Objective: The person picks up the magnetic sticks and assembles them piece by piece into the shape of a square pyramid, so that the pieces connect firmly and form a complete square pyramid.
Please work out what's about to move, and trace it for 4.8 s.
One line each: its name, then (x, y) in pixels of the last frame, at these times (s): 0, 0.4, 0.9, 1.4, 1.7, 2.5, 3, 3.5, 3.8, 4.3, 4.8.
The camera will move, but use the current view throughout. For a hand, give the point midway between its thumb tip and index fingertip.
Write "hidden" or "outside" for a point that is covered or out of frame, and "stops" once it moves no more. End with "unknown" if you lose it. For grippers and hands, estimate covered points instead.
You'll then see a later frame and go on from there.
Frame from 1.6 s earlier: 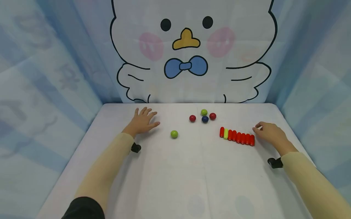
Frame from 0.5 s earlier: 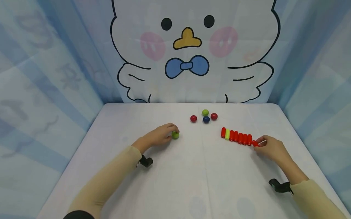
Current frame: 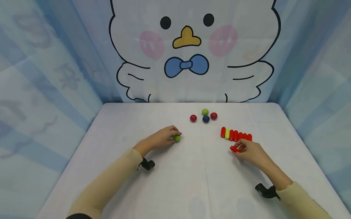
green magnetic ball: (177, 138) (179, 143) (183, 149) (184, 151) (185, 152) (182, 151) (182, 150) (182, 151) (182, 150) stops
blue magnetic ball: (206, 119) (206, 119) (206, 119) (206, 119) (206, 119) (206, 119) (212, 125) (210, 135) (208, 142) (205, 149) (203, 151)
red magnetic stick: (235, 150) (213, 151) (203, 153) (196, 153) (195, 153) (192, 150) stops
left hand: (179, 138) (181, 141) (185, 149) (186, 151) (187, 152) (184, 151) (184, 151) (184, 151) stops
right hand: (235, 151) (213, 153) (202, 154) (196, 153) (195, 152) (204, 129) (207, 123) (206, 135) (204, 143) (201, 149) (204, 144)

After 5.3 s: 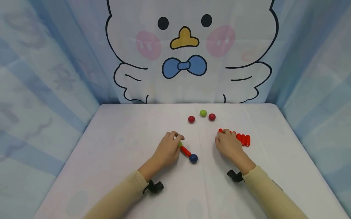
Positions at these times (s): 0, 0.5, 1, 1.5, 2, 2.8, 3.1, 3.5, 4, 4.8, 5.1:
blue magnetic ball: (194, 158) (193, 158) (189, 160) (187, 159) stops
red magnetic ball: (212, 117) (212, 117) (212, 117) (212, 117) (212, 117) (212, 117) (212, 117) (214, 125) (214, 137) (210, 157) (206, 159)
red magnetic stick: (220, 131) (211, 142) (205, 152) (199, 158) (195, 160) stops
left hand: (183, 143) (189, 153) stops
right hand: (217, 137) (214, 144) (206, 152) (201, 159) (197, 160) (207, 134) (209, 124) (213, 121) (210, 138) (206, 159) (204, 159)

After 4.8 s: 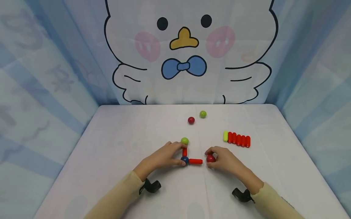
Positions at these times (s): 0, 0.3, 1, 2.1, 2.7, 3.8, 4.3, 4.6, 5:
green magnetic ball: (185, 141) (185, 141) (190, 137) (194, 139) (194, 139) (195, 141) stops
blue magnetic ball: (185, 161) (185, 161) (178, 151) hidden hidden hidden hidden hidden hidden
red magnetic ball: (211, 159) (207, 161) (193, 164) (181, 164) stops
red magnetic ball: (191, 120) (191, 120) (191, 120) (191, 120) (191, 120) (191, 120) (192, 121) (200, 128) (208, 145)
red magnetic stick: (185, 151) (185, 152) (184, 143) stops
red magnetic stick: (196, 161) (196, 161) (185, 158) (177, 153) stops
lime green magnetic stick: (225, 136) (225, 136) (226, 131) (204, 152) (191, 161) stops
left hand: (187, 155) (188, 155) (180, 150) (184, 152) stops
right hand: (207, 160) (204, 161) (223, 140) (203, 152) (192, 161) (196, 138) (196, 122) (198, 128) (205, 145)

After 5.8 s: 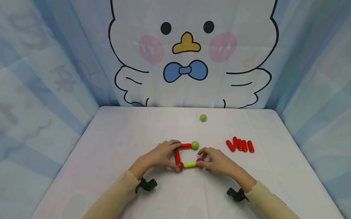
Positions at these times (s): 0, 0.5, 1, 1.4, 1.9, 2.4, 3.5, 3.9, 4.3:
green magnetic ball: (195, 145) (193, 145) (185, 147) (181, 153) (182, 153) (180, 152) (173, 149) (175, 157) (176, 165)
blue magnetic ball: hidden hidden (173, 157) (173, 173) (173, 173) (173, 173) (178, 170) (195, 169) (198, 170)
red magnetic ball: (180, 166) (181, 167) (187, 174) (196, 180) (196, 180) (196, 178) (199, 164) (199, 150) (199, 150)
red magnetic ball: (200, 162) (201, 161) (201, 159) (200, 159) hidden hidden (191, 145) (180, 144) (180, 146)
red magnetic stick: (186, 146) (184, 147) (178, 153) (177, 165) (177, 165) (176, 164) (176, 160) (185, 165) (187, 168)
red magnetic stick: (177, 156) (177, 158) (180, 168) (184, 176) (184, 177) (185, 176) (189, 167) (197, 159) (198, 159)
lime green magnetic stick: (190, 164) (191, 164) (194, 166) (198, 168) (198, 170) (197, 169) (195, 153) (189, 147) (189, 148)
red magnetic stick: (230, 145) (228, 143) (215, 145) (195, 145) (191, 153) (187, 155) (183, 147) (177, 152) (178, 155)
red magnetic stick: (235, 142) (235, 142) (235, 142) (235, 142) (235, 142) (235, 142) (231, 141) (230, 141) (223, 144)
left hand: (183, 156) (183, 157) (181, 156) (181, 152) (185, 152) (183, 151) (177, 149) (177, 158) (180, 148)
right hand: (199, 159) (228, 146) (214, 145) (196, 145) (192, 153) (190, 154) (231, 140) (230, 140) (223, 144)

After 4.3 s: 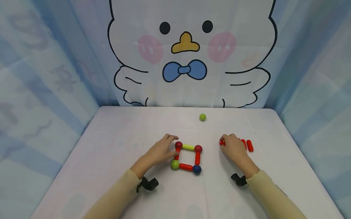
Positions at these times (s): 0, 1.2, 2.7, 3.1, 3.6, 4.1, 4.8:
green magnetic ball: (175, 164) hidden (179, 173) (179, 172) (189, 169) (199, 169) (203, 170)
blue magnetic ball: (197, 169) hidden (201, 167) (200, 165) (202, 153) (201, 149) (200, 149)
red magnetic ball: (198, 149) hidden (192, 148) (191, 147) (184, 142) (181, 147) (181, 149)
red magnetic ball: (179, 145) hidden (174, 152) (172, 152) (172, 156) (178, 166) (180, 170)
red magnetic stick: (186, 167) hidden (190, 170) (190, 169) (195, 160) (200, 158) (202, 159)
red magnetic stick: (197, 159) hidden (196, 157) (195, 155) (193, 147) (191, 148) (191, 149)
lime green magnetic stick: (188, 147) hidden (183, 150) (181, 150) (178, 148) (180, 156) (180, 159)
red magnetic stick: (177, 154) hidden (176, 162) (175, 161) (180, 162) (188, 168) (192, 170)
red magnetic stick: (222, 143) (200, 142) (192, 141) (190, 140) (184, 136) (180, 141) (179, 144)
red magnetic stick: (239, 144) (239, 144) (226, 147) (215, 148) (208, 143) (204, 143) (203, 144)
right hand: (222, 144) (200, 143) (226, 148) (214, 149) (207, 141) (204, 141) (202, 144)

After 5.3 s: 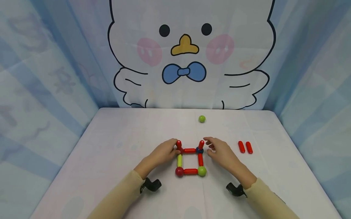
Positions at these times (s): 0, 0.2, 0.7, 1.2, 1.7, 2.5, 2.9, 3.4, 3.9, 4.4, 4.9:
green magnetic ball: (202, 172) (202, 172) (203, 165) (204, 150) (204, 148) (203, 148) stops
blue magnetic ball: (200, 151) (200, 151) (196, 147) (188, 140) (185, 143) (183, 147) stops
red magnetic ball: (180, 151) (180, 151) (177, 151) (177, 154) (180, 160) (185, 167) stops
red magnetic ball: (179, 172) (179, 172) (182, 171) (195, 166) (201, 167) (206, 169) stops
red magnetic stick: (201, 160) (201, 160) (199, 155) (195, 145) (194, 146) stops
red magnetic stick: (190, 150) (190, 150) (186, 148) (182, 146) (183, 151) (184, 155) stops
lime green magnetic stick: (179, 161) (179, 161) (179, 160) (186, 160) (190, 164) (195, 168) stops
red magnetic stick: (191, 172) (191, 172) (192, 168) (200, 157) (202, 157) stops
red magnetic stick: (179, 145) (179, 145) (176, 145) (176, 149) (178, 155) (183, 162) stops
red magnetic stick: (201, 145) (201, 145) (197, 140) (188, 134) (185, 137) (183, 141) stops
red magnetic stick: (241, 147) (241, 147) (236, 148) (232, 149) (219, 148) (205, 142) stops
red magnetic stick: (249, 147) (249, 147) (249, 147) (249, 147) (249, 147) (249, 147) (249, 147) (248, 145) (236, 152) (214, 153) (205, 158)
left hand: (181, 150) (180, 150) (178, 150) (178, 154) (181, 161) (185, 167) (177, 159) (183, 145) (182, 144) stops
right hand: (207, 145) (217, 143) (237, 145) (232, 151) (219, 148) (205, 141) (212, 142) (244, 143) (235, 148) (215, 150) (205, 156)

